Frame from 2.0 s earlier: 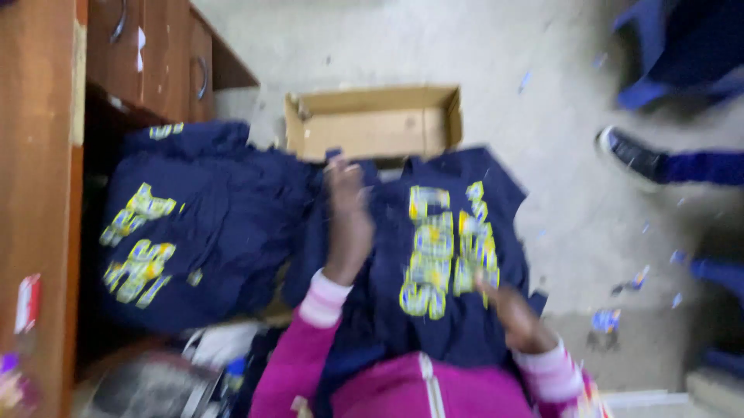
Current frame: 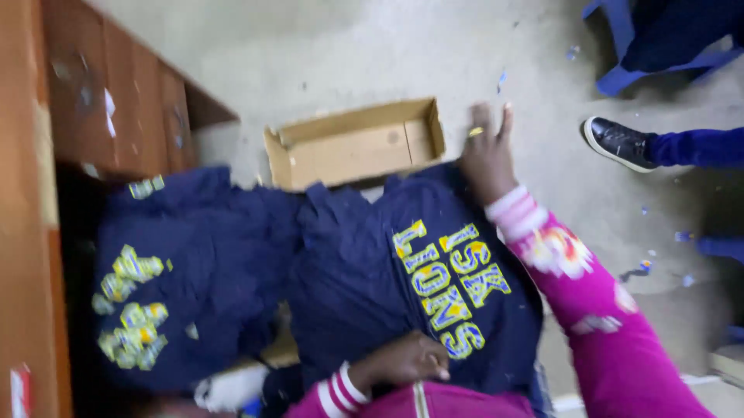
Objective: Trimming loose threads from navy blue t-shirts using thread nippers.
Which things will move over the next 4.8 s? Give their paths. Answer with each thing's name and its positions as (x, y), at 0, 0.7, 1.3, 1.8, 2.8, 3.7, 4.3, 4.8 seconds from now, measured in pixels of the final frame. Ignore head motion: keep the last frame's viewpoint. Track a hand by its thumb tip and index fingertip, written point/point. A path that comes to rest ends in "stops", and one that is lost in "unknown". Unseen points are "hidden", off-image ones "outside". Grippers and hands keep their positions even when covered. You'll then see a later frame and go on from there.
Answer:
navy t-shirt with ISK LIONS lettering: (418, 279) (410, 270) (412, 274) (403, 275) stops
dark metal thread nippers: (435, 362) (366, 266) (402, 285) (408, 289) (403, 304) stops
left hand: (445, 370)/(437, 368) (375, 277)/(374, 253) (403, 293)/(404, 271) (413, 297)/(415, 273) (405, 312)/(402, 294) (404, 312)/(402, 302) stops
right hand: (451, 160)/(453, 151) (433, 379)/(424, 371) (494, 262)/(506, 274) (471, 306)/(442, 284) (474, 284)/(452, 278) stops

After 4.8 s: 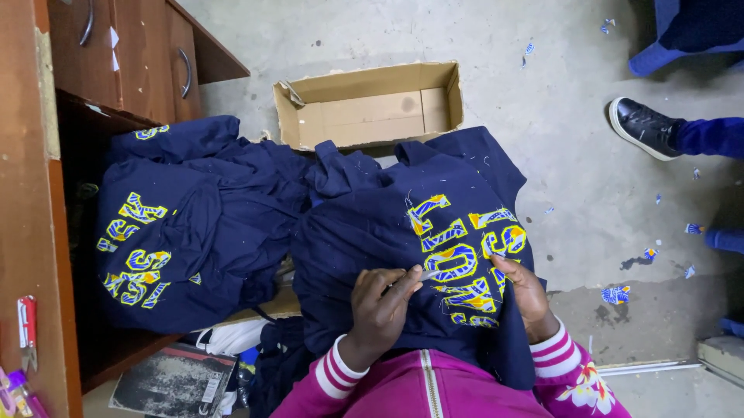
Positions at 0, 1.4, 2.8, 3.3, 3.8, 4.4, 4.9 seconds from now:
dark metal thread nippers: (421, 276) (425, 270) (436, 276) (436, 285) (437, 282) (437, 279) (442, 273)
left hand: (417, 279)/(419, 270) (426, 282)/(420, 263) (434, 280)/(434, 266) (441, 291)/(437, 270) (438, 289)/(436, 273) (438, 289)/(434, 272) (444, 287)/(438, 267)
right hand: (492, 258)/(472, 249) (489, 275)/(480, 262) (476, 272)/(466, 246) (475, 270)/(470, 242) (478, 269)/(472, 244) (481, 290)/(478, 271) (462, 284)/(461, 256)

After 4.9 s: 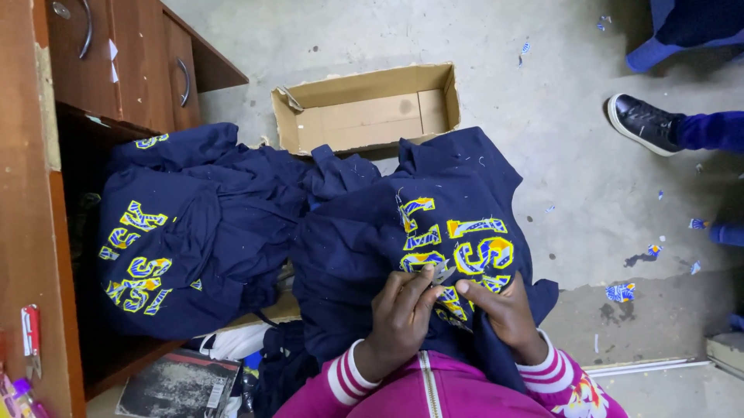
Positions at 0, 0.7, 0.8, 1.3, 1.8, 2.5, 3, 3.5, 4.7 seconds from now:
dark metal thread nippers: (435, 275) (430, 281) (432, 280) (426, 276) (402, 268) (402, 291) (402, 287) (405, 287) (401, 281)
left hand: (437, 289)/(430, 269) (433, 290)/(430, 272) (432, 290)/(432, 275) (431, 290)/(421, 267) (407, 278)/(403, 255) (402, 300)/(394, 281) (404, 299)/(393, 281) (406, 300)/(397, 281) (397, 293)/(392, 276)
right hand: (455, 285)/(453, 257) (464, 282)/(461, 243) (463, 282)/(459, 245) (459, 293)/(453, 260) (484, 292)/(445, 267) (492, 289)/(454, 257) (487, 284)/(452, 251) (496, 274)/(469, 249) (479, 280)/(453, 244)

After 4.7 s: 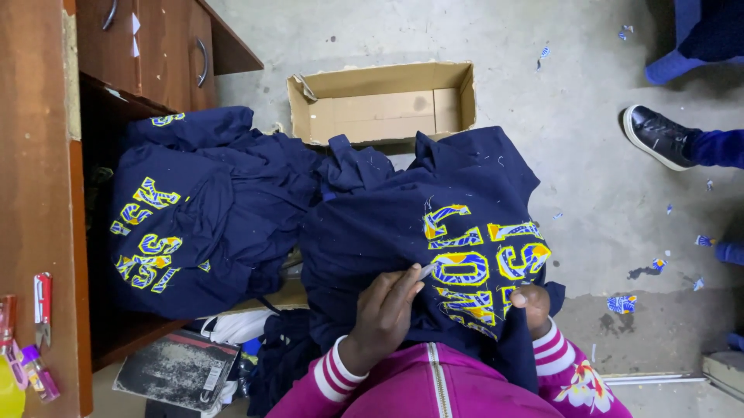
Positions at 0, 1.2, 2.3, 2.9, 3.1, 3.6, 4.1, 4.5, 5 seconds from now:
dark metal thread nippers: (423, 273) (423, 281) (425, 284) (450, 278) (436, 274) (435, 305) (423, 292) (432, 289) (439, 288)
left hand: (418, 284)/(415, 267) (419, 291)/(417, 273) (421, 294)/(421, 276) (443, 286)/(445, 268) (435, 289)/(435, 265) (445, 300)/(441, 285) (428, 285)/(429, 281) (437, 299)/(430, 263) (440, 299)/(435, 282)
right hand: (502, 278)/(475, 240) (508, 257)/(484, 241) (498, 264)/(482, 248) (483, 266)/(472, 237) (492, 291)/(478, 259) (459, 277)/(450, 255) (461, 281)/(451, 257) (473, 268)/(464, 243) (465, 268)/(462, 248)

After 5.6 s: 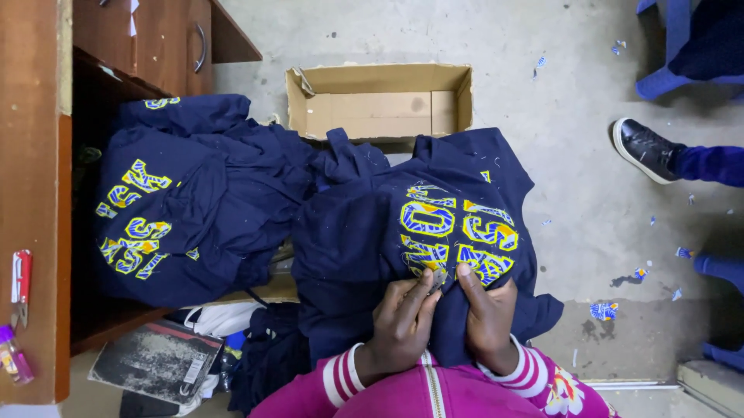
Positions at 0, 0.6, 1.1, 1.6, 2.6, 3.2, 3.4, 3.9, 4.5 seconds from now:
dark metal thread nippers: (435, 282) (434, 276) (434, 281) (431, 279) (409, 292) (426, 278) (435, 277) (442, 274) (411, 243)
left hand: (434, 291)/(428, 273) (432, 288)/(428, 272) (436, 289)/(429, 269) (431, 288)/(424, 266) (431, 286)/(424, 300) (433, 290)/(420, 248) (436, 290)/(432, 258) (439, 284)/(437, 257) (433, 260)/(414, 237)
right hand: (461, 263)/(465, 241) (458, 261)/(463, 239) (461, 258)/(453, 239) (462, 258)/(458, 238) (454, 262)/(447, 247) (466, 256)/(461, 233) (465, 256)/(458, 235) (469, 256)/(463, 234) (490, 249)/(468, 233)

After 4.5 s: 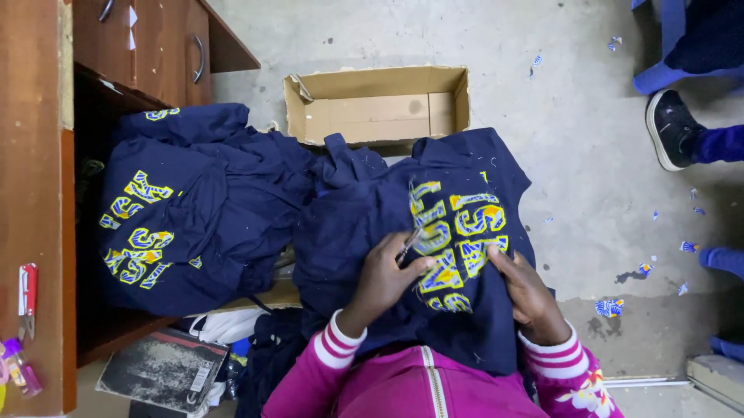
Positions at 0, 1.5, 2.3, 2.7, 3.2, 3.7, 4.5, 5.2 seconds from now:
dark metal thread nippers: (408, 246) (382, 266) (417, 295) (407, 290) stops
left hand: (431, 262)/(411, 240) (411, 270)/(405, 283) (420, 310)/(409, 277) (407, 302)/(401, 282) stops
right hand: (487, 250)/(465, 234) (496, 288)/(483, 271) (465, 278)/(446, 272) (457, 302)/(461, 276) (458, 302)/(460, 279) (465, 299)/(463, 281) (460, 307)/(464, 280) (460, 307)/(462, 284)

